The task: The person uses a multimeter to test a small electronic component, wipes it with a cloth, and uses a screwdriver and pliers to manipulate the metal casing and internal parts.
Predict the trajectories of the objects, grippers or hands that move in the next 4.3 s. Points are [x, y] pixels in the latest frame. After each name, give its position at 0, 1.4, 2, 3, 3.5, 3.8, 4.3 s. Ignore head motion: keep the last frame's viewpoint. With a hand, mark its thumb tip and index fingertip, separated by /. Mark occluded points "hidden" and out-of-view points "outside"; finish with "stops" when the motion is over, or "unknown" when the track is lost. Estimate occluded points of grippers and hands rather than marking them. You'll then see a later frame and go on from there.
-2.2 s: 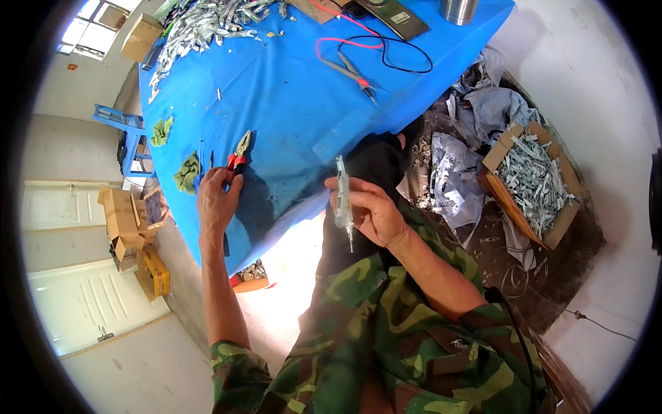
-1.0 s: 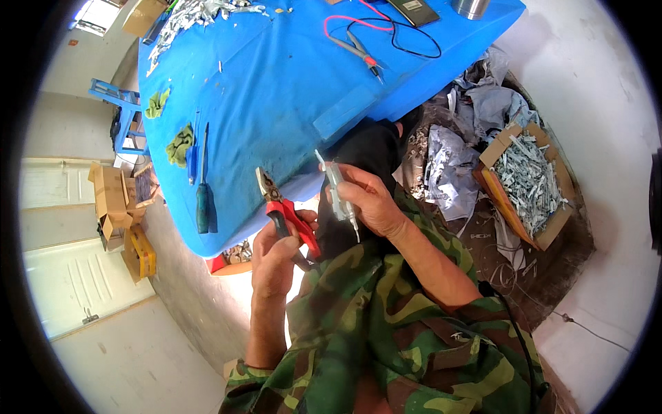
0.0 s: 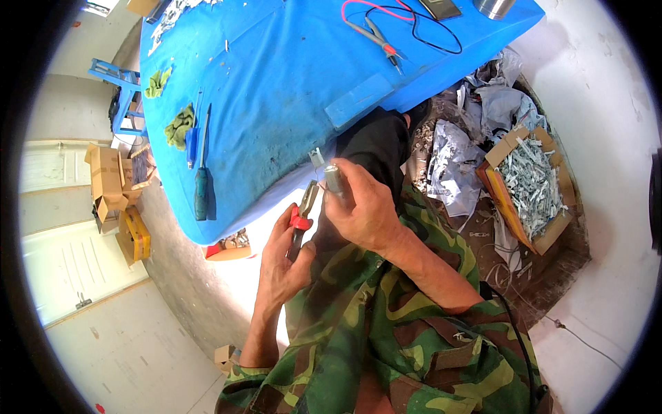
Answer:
red and black handled pliers: [300, 219] [299, 233] [307, 224] [290, 228] [298, 227] stops
small cylindrical electronic component: [334, 182] [355, 204] [355, 189] [352, 196] [355, 191] [356, 188] [355, 194]
thin gray casing frame: [320, 171] [337, 201] [339, 184] [333, 198] [334, 192] [337, 191] [335, 196]
left hand: [307, 247]/[307, 222] [300, 250]/[291, 244] [307, 244]/[292, 247] [281, 245]/[270, 243] [296, 247]/[285, 241] [300, 250]/[293, 237] [303, 246]/[297, 227]
right hand: [329, 192]/[335, 161] [353, 210]/[345, 195] [349, 207]/[358, 193] [360, 212]/[368, 228] [359, 207]/[365, 217] [362, 201]/[368, 209] [360, 207]/[358, 220]

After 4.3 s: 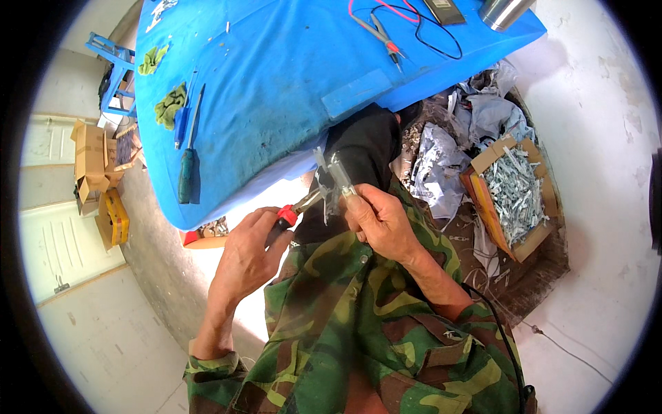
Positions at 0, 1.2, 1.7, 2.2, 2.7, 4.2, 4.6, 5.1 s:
red and black handled pliers: [288, 214] [287, 203] [282, 205] [289, 213] [294, 216] [291, 213] [307, 213] [301, 208]
small cylindrical electronic component: [344, 185] [340, 188] [341, 185] [335, 195] [337, 190] [359, 191] [412, 164] [442, 208]
thin gray casing frame: [324, 186] [319, 194] [320, 183] [315, 193] [323, 195] [323, 198] [391, 152] hidden
left hand: [288, 235]/[283, 215] [278, 222]/[273, 212] [284, 226]/[277, 211] [290, 232]/[281, 217] [293, 231]/[285, 206] [296, 226]/[291, 210] [307, 228]/[304, 206] [298, 219]/[296, 206]
right hand: [349, 199]/[346, 212] [347, 201]/[354, 205] [345, 199]/[346, 202] [338, 213]/[343, 217] [333, 197]/[339, 190] [350, 196]/[339, 198] [397, 168]/[391, 168] [454, 184]/[452, 186]

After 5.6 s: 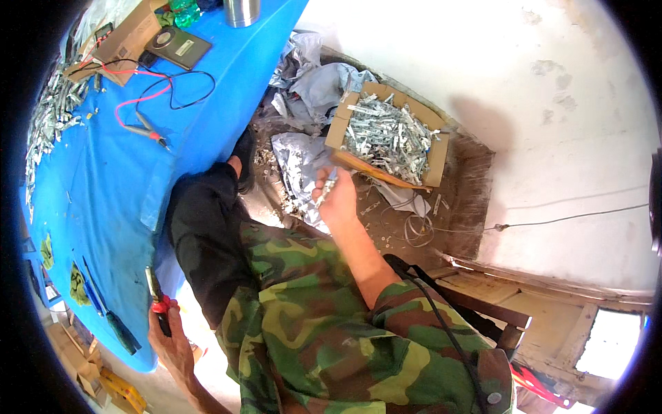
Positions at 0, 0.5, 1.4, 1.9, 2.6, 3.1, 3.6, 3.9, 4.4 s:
red and black handled pliers: [160, 304] [124, 296] [113, 289] stops
small cylindrical electronic component: [327, 188] [276, 201] [211, 251] [207, 263] [216, 265] [207, 277] [212, 289] stops
left hand: [169, 308]/[169, 303] [131, 299]/[122, 295] [217, 275]/[189, 257] [212, 276]/[202, 264] [226, 281]/[211, 269] [205, 291]/[194, 279] [204, 295]/[197, 287] [203, 295]/[196, 288] [203, 297]/[200, 292]
right hand: [337, 168]/[327, 168] [290, 175]/[271, 168] [215, 253]/[211, 234] [214, 266]/[206, 246] [215, 276]/[205, 250] [216, 284]/[205, 275] [219, 293]/[208, 283] [220, 290]/[211, 282] [218, 296]/[208, 282]

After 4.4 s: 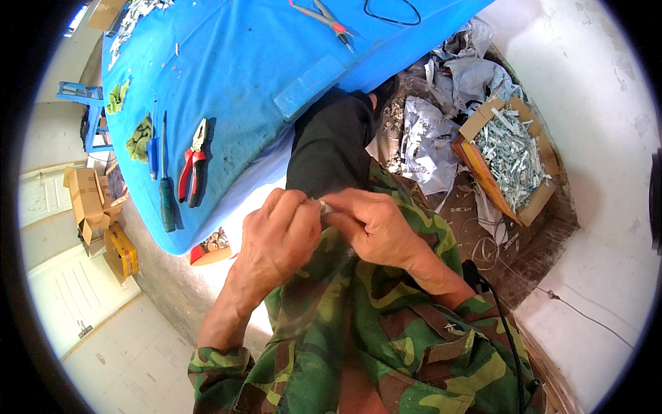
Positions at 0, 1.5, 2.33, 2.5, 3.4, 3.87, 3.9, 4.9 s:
small cylindrical electronic component: [324, 209] [335, 203] [329, 208] [328, 207] [333, 205] [347, 186] [348, 185] [332, 198]
left hand: [308, 212]/[313, 206] [304, 210]/[305, 200] [312, 208]/[311, 207] [312, 206]/[311, 204] [317, 206]/[316, 205] [266, 210]/[263, 213] [261, 213]/[257, 217] [322, 220]/[314, 203]
right hand: [328, 219]/[324, 200] [334, 216]/[330, 189] [332, 219]/[326, 198] [330, 218]/[327, 196] [337, 213]/[333, 195] [344, 197]/[348, 177] [347, 194]/[350, 176] [353, 187]/[361, 160]

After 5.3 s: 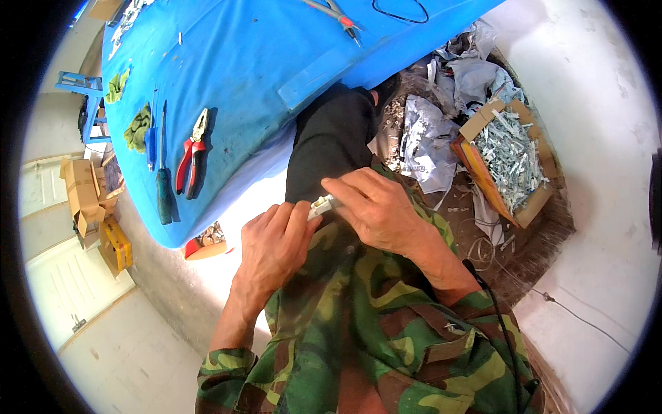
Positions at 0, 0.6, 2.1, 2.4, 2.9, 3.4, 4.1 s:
small cylindrical electronic component: [324, 205] [306, 196] [310, 171] [311, 168] [313, 179] [310, 190] [305, 182]
left hand: [316, 220]/[305, 209] [301, 207]/[284, 214] [312, 185]/[304, 179] [315, 184]/[307, 180] [306, 194]/[301, 178] [308, 200]/[303, 197] [301, 189]/[305, 200]
right hand: [339, 209]/[331, 185] [318, 203]/[316, 183] [320, 173]/[324, 157] [319, 170]/[324, 157] [322, 180]/[323, 161] [323, 192]/[316, 171] [315, 186]/[314, 167]

